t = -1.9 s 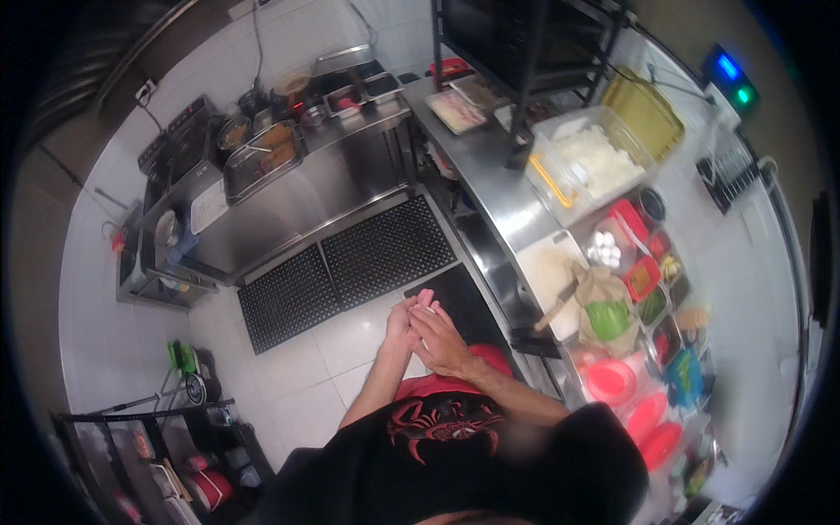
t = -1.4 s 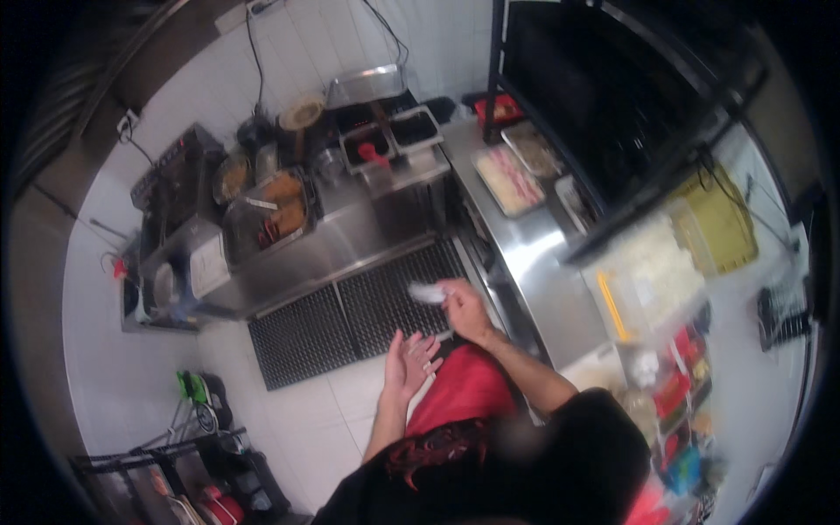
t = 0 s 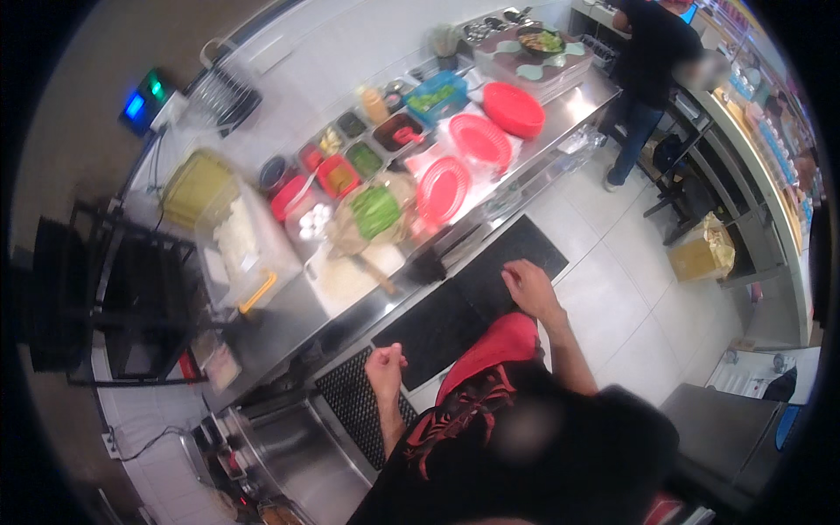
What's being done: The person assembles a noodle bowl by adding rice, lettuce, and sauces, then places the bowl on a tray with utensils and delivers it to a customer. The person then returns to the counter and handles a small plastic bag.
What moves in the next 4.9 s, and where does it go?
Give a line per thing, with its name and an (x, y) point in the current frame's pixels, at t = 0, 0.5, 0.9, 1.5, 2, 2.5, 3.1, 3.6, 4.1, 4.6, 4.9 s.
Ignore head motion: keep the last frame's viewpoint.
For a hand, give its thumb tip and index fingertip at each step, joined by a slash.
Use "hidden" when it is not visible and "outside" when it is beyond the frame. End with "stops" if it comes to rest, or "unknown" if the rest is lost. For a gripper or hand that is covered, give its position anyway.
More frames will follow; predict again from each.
white paper napkin: hidden hidden hidden hidden (459, 77) (486, 58) (496, 55) stops
metal fork: hidden hidden hidden hidden hidden hidden hidden hidden hidden (510, 19) (482, 19)
metal fork: hidden hidden hidden hidden hidden hidden hidden hidden hidden (544, 16) (530, 32)
left hand: (397, 347)/(398, 351) (476, 136)/(470, 132) (462, 77)/(457, 73) (470, 85)/(466, 86) (455, 76)/(449, 75) (483, 52)/(472, 42) (512, 66)/(503, 59) (508, 33)/(501, 26) (495, 39)/(493, 38) (498, 20)/(492, 21) (471, 25)/(465, 26)
right hand: (508, 274)/(508, 270) (635, 200)/(635, 199) (601, 155)/(599, 153) (573, 87)/(572, 89) (569, 67)/(568, 75) (558, 60)/(555, 66) (580, 46)/(578, 55) (518, 17)/(518, 15) (510, 14)/(510, 14) (555, 27)/(549, 28) (549, 47)/(543, 51)

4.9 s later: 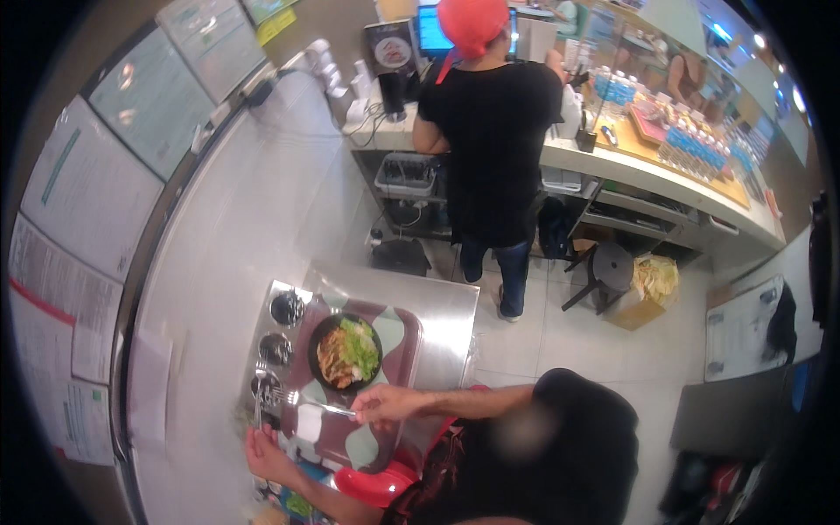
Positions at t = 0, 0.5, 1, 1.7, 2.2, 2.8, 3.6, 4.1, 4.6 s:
metal fork: (257, 407) (321, 446) (329, 426) (322, 419) (325, 426) (325, 426) (321, 423) (329, 423) (329, 423)
metal fork: (319, 406) (327, 408) (329, 405) (325, 400) (272, 354) hidden hidden hidden hidden
metal spoon: hidden hidden hidden hidden hidden (287, 362) (325, 397) (331, 399) (335, 402)
left hand: (256, 430)/(252, 424) (347, 459)/(341, 454) (365, 440)/(367, 435) (343, 420)/(342, 426) (252, 389)/(250, 396) (268, 376)/(268, 377) (345, 438)/(357, 434) (325, 438)/(321, 446) (325, 434)/(327, 443)
right hand: (357, 417)/(353, 420) (358, 421)/(362, 418) (361, 417)/(363, 409) (342, 409)/(347, 401) (271, 357)/(283, 345) (354, 433)/(356, 424) (332, 425)/(341, 430) (341, 417)/(363, 423) (399, 378)/(424, 361)

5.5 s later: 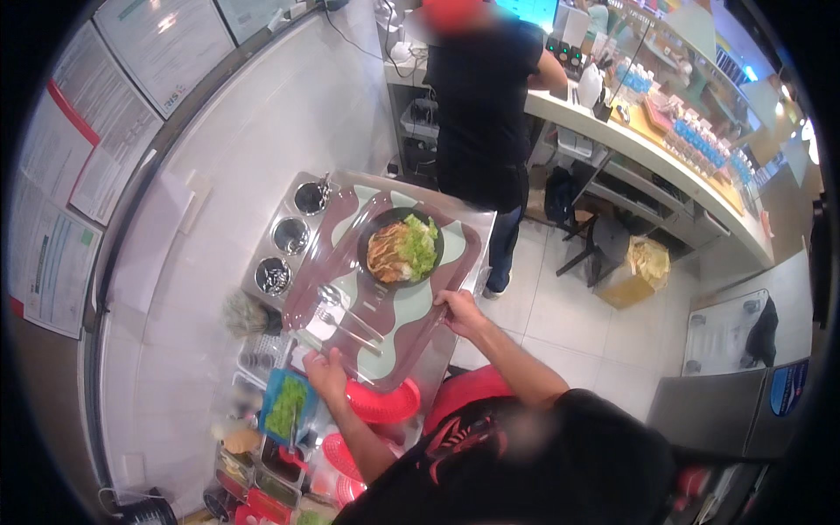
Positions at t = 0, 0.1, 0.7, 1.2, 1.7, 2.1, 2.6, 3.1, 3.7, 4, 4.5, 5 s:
black bowl of food with lettuce: (400, 247) (406, 251) (561, 270) (686, 317) (703, 300) (705, 262) (714, 253) (743, 253) (742, 243) (739, 226) (738, 209) (738, 197)
maroon and mint serving tray: (381, 286) (383, 290) (518, 296) (657, 324) (680, 300) (685, 264) (701, 258) (737, 251) (737, 237) (736, 223) (738, 207) (737, 193)
maroon tray with mint wavy pattern: hidden hidden hidden hidden hidden (729, 184) (729, 184) (729, 184) (719, 179) (711, 174) (734, 158) (750, 171)
white paper napkin: (325, 316) (326, 318) (450, 300) (637, 301) (663, 268) (666, 238) (681, 237) (721, 230) (722, 218) (720, 206) (719, 192) hidden
metal fork: (346, 329) (349, 333) (469, 327) (633, 325) (656, 288) (663, 251) (680, 243) (720, 235) (720, 227) (719, 215) (720, 200) hidden
metal spoon: (352, 314) (353, 317) (454, 305) (612, 315) (650, 285) (652, 250) (664, 244) (707, 237) (712, 231) (710, 219) (708, 203) hidden
wrapped triangular rice ball with pink sticker: hidden hidden hidden hidden hidden (656, 285) (701, 280) (737, 265) (718, 253) (717, 236) (717, 219) hidden
left hand: (333, 349)/(316, 352) (335, 351)/(316, 351) (425, 339)/(405, 331) (580, 304)/(568, 308) (662, 250)/(660, 265) (701, 240)/(699, 250) (698, 273)/(703, 268) (737, 271)/(736, 255) (708, 187)/(699, 186) (698, 175)/(695, 178) (722, 155)/(720, 154) (740, 175)/(736, 172)
right hand: (434, 298)/(437, 295) (439, 304)/(442, 299) (549, 333)/(548, 315) (651, 364)/(655, 352) (674, 340)/(675, 332) (683, 306)/(683, 301) (696, 294)/(694, 288) (726, 285)/(726, 283) (728, 269)/(728, 267) (726, 252)/(727, 251) (727, 236)/(725, 236) (721, 202)/(718, 202)

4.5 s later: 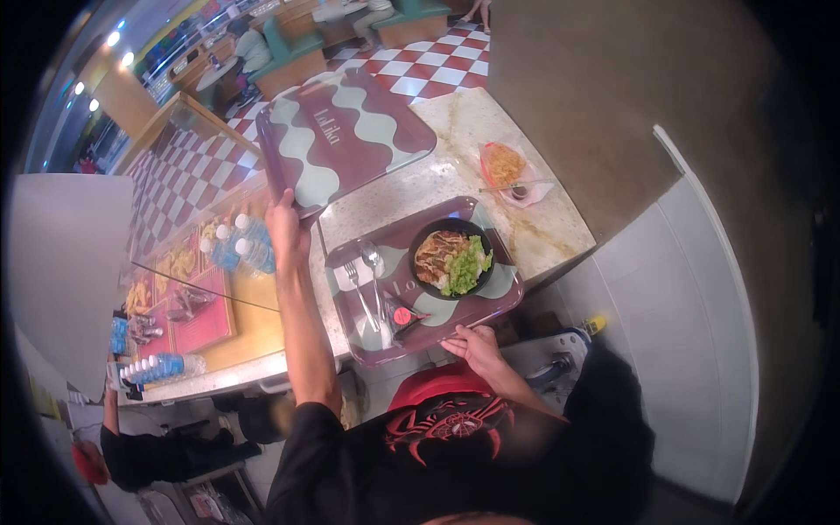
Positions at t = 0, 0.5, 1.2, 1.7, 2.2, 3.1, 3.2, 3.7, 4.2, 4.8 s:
black bowl of food with lettuce: (451, 259) (450, 212) (447, 140) stops
maroon and mint serving tray: (421, 281) (410, 228) (396, 160) stops
maroon tray with mint wavy pattern: (341, 135) (339, 182) (378, 276) (370, 389) (321, 524) (211, 499) (197, 499) (179, 512) (175, 507) (170, 502)
left hand: (289, 191)/(296, 184) (273, 292)/(275, 276) (357, 388)/(336, 374) (392, 431)/(390, 425) outside/(377, 523) (260, 515)/(262, 510) (247, 516)/(249, 512) (203, 524)/(205, 521) (181, 500)/(189, 496) (178, 488)/(186, 487)
right hand: (457, 327)/(454, 327) (422, 239)/(419, 239) (488, 259)/(462, 248) (438, 303)/(418, 286) (352, 487)/(348, 480) (232, 494)/(231, 488) (216, 489)/(216, 482) (208, 478)/(208, 463) (280, 479)/(294, 473) (300, 476)/(311, 476)

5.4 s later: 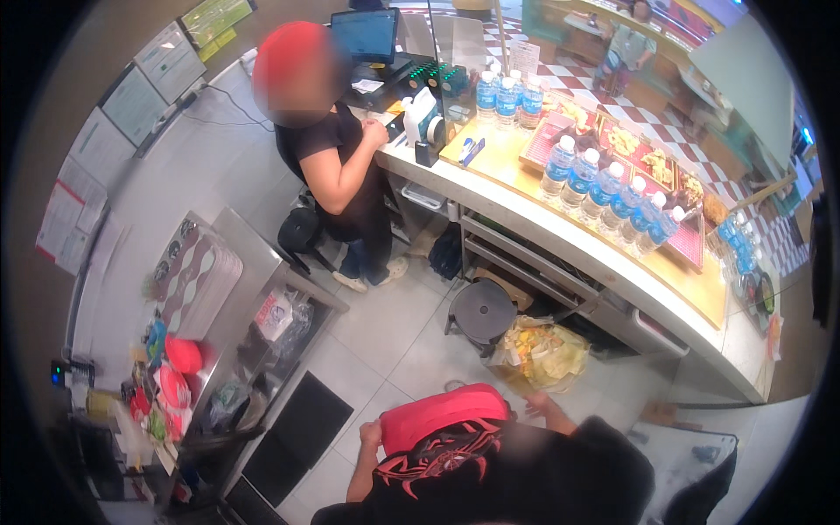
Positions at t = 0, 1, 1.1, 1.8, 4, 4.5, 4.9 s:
left hand: (380, 419)/(382, 426) (490, 479)/(490, 482) (490, 480)/(490, 482) (588, 437)/(581, 438) (440, 489)/(445, 487) (404, 474)/(414, 471) (355, 511)/(355, 514)
right hand: (521, 396)/(524, 400) (689, 394)/(681, 403) (707, 382)/(698, 389) (773, 272)/(764, 271) (417, 204)/(413, 202) (402, 188)/(399, 187) (277, 354)/(278, 357)

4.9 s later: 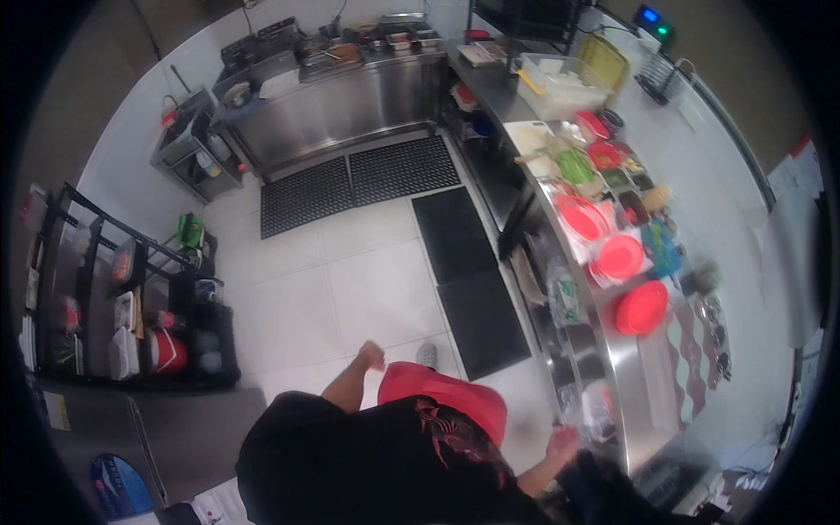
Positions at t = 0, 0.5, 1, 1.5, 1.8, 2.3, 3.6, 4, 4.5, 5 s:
red oval plastic basket: (580, 218) (580, 218) (580, 218) (580, 218) (580, 218) (580, 218) (609, 229) (648, 286) (647, 288) (643, 307)
small clear plastic bag: hidden hidden hidden hidden hidden hidden (586, 226) (586, 226) (563, 214) (594, 209)
left hand: (377, 368)/(374, 363) (396, 289)/(387, 301) (395, 173)/(392, 188) (500, 21)/(496, 26) (503, 35)/(502, 43) (477, 126)/(467, 127) (558, 170)/(555, 173) (573, 220)/(577, 217) (599, 214)/(594, 208) (609, 190)/(608, 192)
right hand: (577, 430)/(573, 425) (496, 294)/(503, 296) (477, 126)/(482, 125) (482, 152)/(491, 159) (470, 155)/(476, 166) (508, 153)/(516, 161) (606, 252)/(604, 261) (638, 303)/(634, 308) (635, 314)/(631, 317) (631, 326)/(629, 325)

